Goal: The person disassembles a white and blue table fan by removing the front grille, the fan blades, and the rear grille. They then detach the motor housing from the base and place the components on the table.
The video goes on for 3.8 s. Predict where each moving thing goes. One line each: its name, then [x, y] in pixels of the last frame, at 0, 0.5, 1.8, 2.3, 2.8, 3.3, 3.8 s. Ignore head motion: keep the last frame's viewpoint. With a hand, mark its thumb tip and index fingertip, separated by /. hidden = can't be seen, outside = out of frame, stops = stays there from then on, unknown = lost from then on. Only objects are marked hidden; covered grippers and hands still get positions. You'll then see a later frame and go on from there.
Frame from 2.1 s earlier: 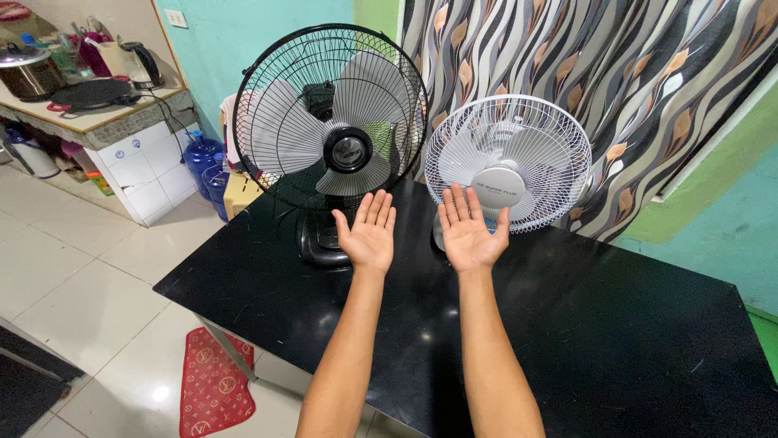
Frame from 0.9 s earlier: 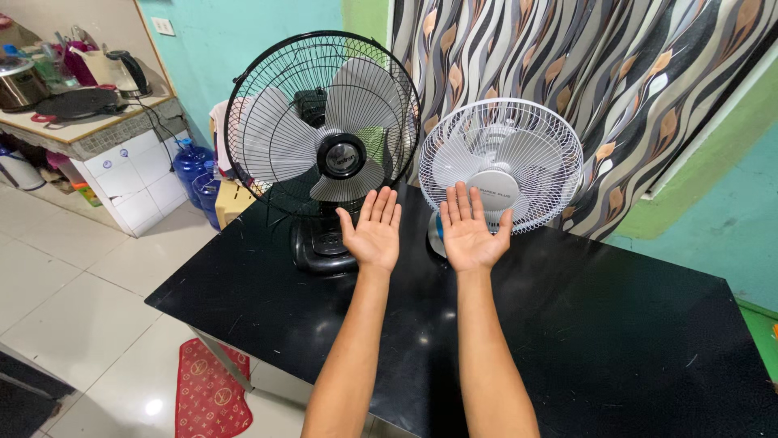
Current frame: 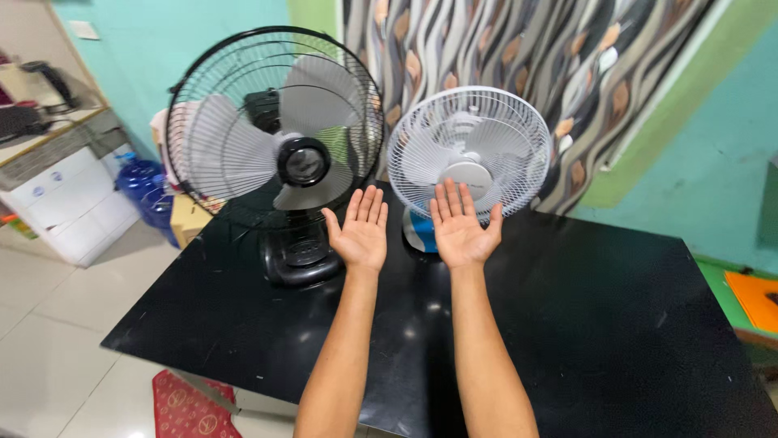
white and blue table fan: [459, 176] [459, 176] [474, 167] [496, 190] [499, 192] [496, 194] [501, 203]
white front fan grille: [468, 162] [468, 162] [477, 160] [486, 181] [475, 179] [472, 185] [489, 193]
thin white grille retaining ring: [469, 155] [469, 155] [481, 152] [498, 175] [493, 178] [491, 181] [501, 186]
left hand: [321, 210]/[362, 188] [387, 170]/[370, 161] [411, 166]/[401, 161] [428, 172]/[424, 168] [438, 173]/[443, 170] [429, 207]/[450, 215] [455, 243]/[460, 232]
right hand: [501, 203]/[461, 182] [546, 175]/[542, 165] [570, 175]/[554, 169] [583, 235]/[572, 231] [531, 234]/[530, 227] [500, 241]/[528, 228] [575, 247]/[553, 222]

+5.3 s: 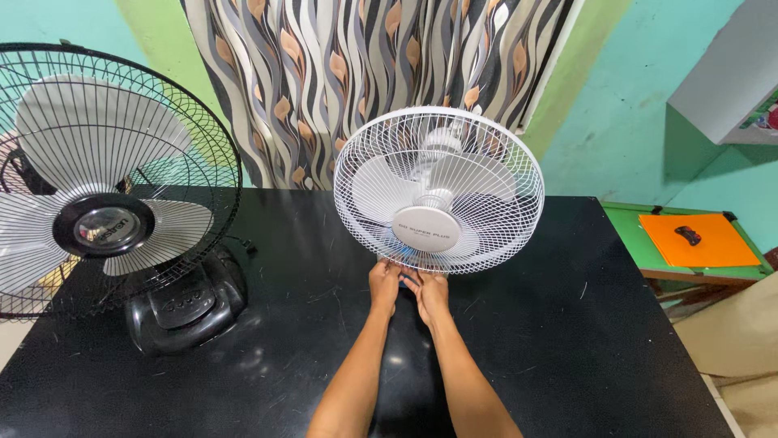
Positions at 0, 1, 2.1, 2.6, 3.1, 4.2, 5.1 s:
white and blue table fan: [436, 195] [433, 196] [439, 201] [432, 200] [443, 198] [469, 303] [467, 292]
white front fan grille: [435, 201] [433, 202] [437, 207] [429, 198] [447, 180] [518, 297] [506, 282]
thin white grille retaining ring: [439, 190] [435, 191] [441, 196] [435, 188] [455, 175] [512, 301] [504, 288]
left hand: [399, 263]/[402, 258] [399, 268]/[402, 257] [397, 268]/[399, 255] [385, 259]/[391, 251] [371, 244]/[383, 240] [425, 269]/[431, 273] [419, 268]/[421, 252]
right hand: [421, 266]/[416, 259] [411, 268]/[407, 262] [413, 273]/[413, 265] [436, 255]/[441, 246] [431, 228]/[431, 222] [414, 296]/[417, 290] [516, 245]/[513, 243]

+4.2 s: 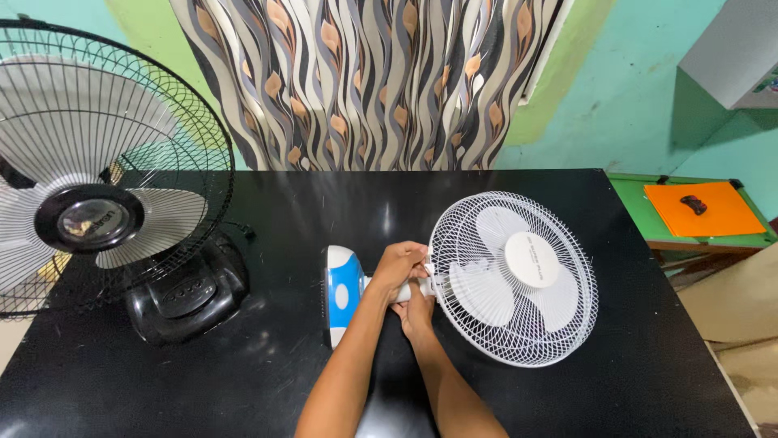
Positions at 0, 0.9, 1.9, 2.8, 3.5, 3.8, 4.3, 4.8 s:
white and blue table fan: [468, 282] [466, 272] [438, 295] stops
white front fan grille: [518, 275] [506, 261] [473, 304] [474, 309] [476, 307] stops
thin white grille retaining ring: [512, 280] [503, 267] [468, 310] [471, 317] [472, 315] stops
left hand: [423, 249]/[429, 253] [416, 249]/[418, 232] [392, 241]/[397, 237] [393, 242]/[398, 244] [400, 233]/[411, 229] stops
right hand: [412, 276]/[415, 269] [517, 224]/[513, 222] [544, 307]/[558, 318] [412, 224]/[407, 224] [415, 217]/[415, 220] [418, 219]/[419, 225] stops

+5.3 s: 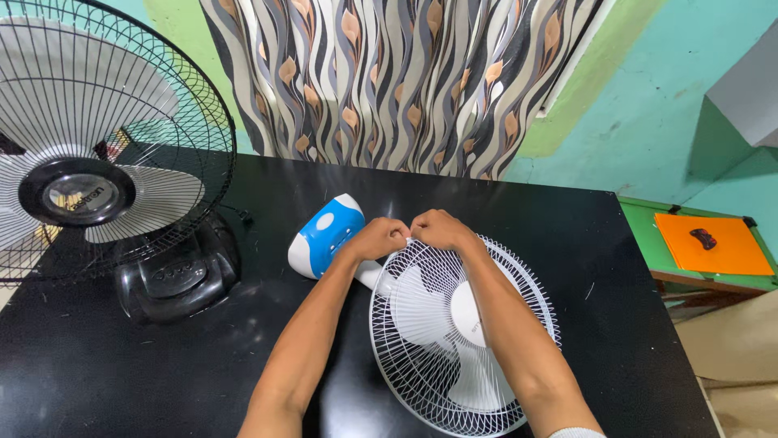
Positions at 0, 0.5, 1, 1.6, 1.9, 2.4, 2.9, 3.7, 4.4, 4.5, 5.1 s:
left hand: [403, 241]/[406, 240] [406, 243]/[409, 244] [397, 245]/[401, 246] [385, 254]/[396, 246] [384, 252]/[393, 245] [386, 258]/[391, 257] [384, 255]/[392, 256] [396, 253]/[400, 258] [390, 248]/[396, 255] [392, 245]/[392, 259] [388, 251]/[390, 265]
right hand: [418, 231]/[414, 235] [418, 236]/[412, 239] [413, 235]/[411, 238] [407, 239]/[404, 241] [406, 239]/[403, 241] [399, 243]/[416, 246] [404, 245]/[404, 247] [408, 244]/[404, 243] [395, 249]/[401, 247] [396, 248]/[407, 245] [405, 240]/[405, 242]

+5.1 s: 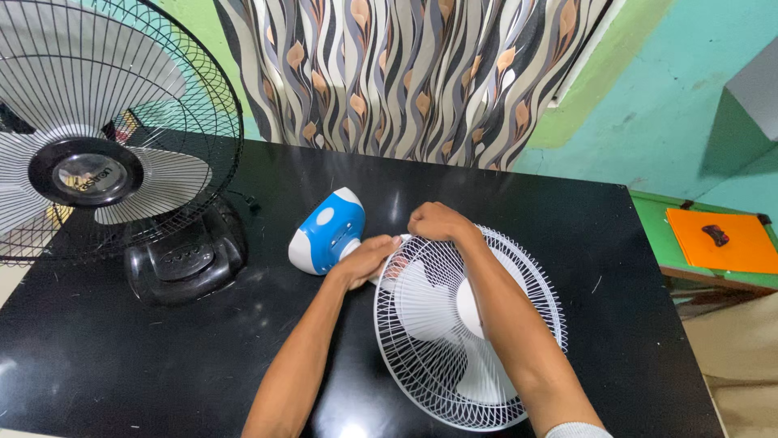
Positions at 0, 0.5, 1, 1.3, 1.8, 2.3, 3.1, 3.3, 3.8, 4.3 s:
white and blue table fan: [433, 304] [436, 310] [435, 311] [440, 318] [437, 317] [440, 312] [441, 319] stops
white front fan grille: [474, 322] [476, 331] [474, 333] [480, 341] [481, 337] [481, 328] [474, 331] [471, 323] [471, 319] [575, 208]
thin white grille retaining ring: [469, 328] [471, 336] [469, 338] [464, 323] [439, 344] [437, 353] [441, 360] stops
left hand: [396, 241]/[398, 256] [397, 244]/[399, 258] [397, 246]/[398, 258] [405, 262]/[408, 265] [390, 264]/[395, 263] [398, 242]/[398, 259] [418, 247]/[401, 265] [408, 240]/[416, 253] [388, 235]/[404, 237] [527, 223]/[535, 210]
right hand: [413, 231]/[413, 233] [416, 236]/[420, 239] [415, 235]/[420, 239] [412, 240]/[415, 244] [458, 233]/[458, 233] [529, 282]/[543, 282] [554, 296]/[549, 276] [544, 291]/[538, 276] [571, 281]/[558, 273] [697, 219]/[655, 203]

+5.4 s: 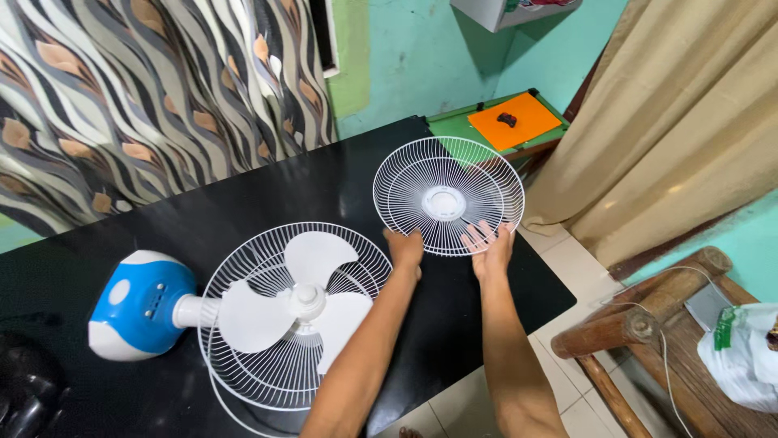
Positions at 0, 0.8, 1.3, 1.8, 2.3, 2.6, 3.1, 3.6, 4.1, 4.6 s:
white and blue table fan: [267, 314] [267, 314] [267, 314] [280, 298] [260, 280] [246, 255] [250, 256] [250, 261] [274, 256] [257, 212]
white front fan grille: [447, 197] [451, 218] stops
thin white grille retaining ring: [298, 359] [298, 359] [298, 359] [298, 359] [298, 359] [298, 359] [298, 359] [298, 359] [298, 359] [284, 289]
left hand: [415, 226]/[382, 224] [423, 263]/[402, 249] [425, 239]/[409, 227] [237, 252]/[205, 234] [200, 279]/[202, 264] [196, 262]/[201, 245] [205, 265]/[201, 248] [199, 279]/[188, 263] [236, 279]/[234, 266] [262, 258]/[249, 240]
right hand: [503, 226]/[510, 223] [490, 259]/[505, 252] [495, 251]/[529, 254] [376, 243]/[382, 238] [365, 210]/[362, 209] [332, 208]/[342, 188] [272, 242]/[281, 216] [340, 215]/[348, 200] [395, 243]/[378, 246] [352, 208]/[360, 195]

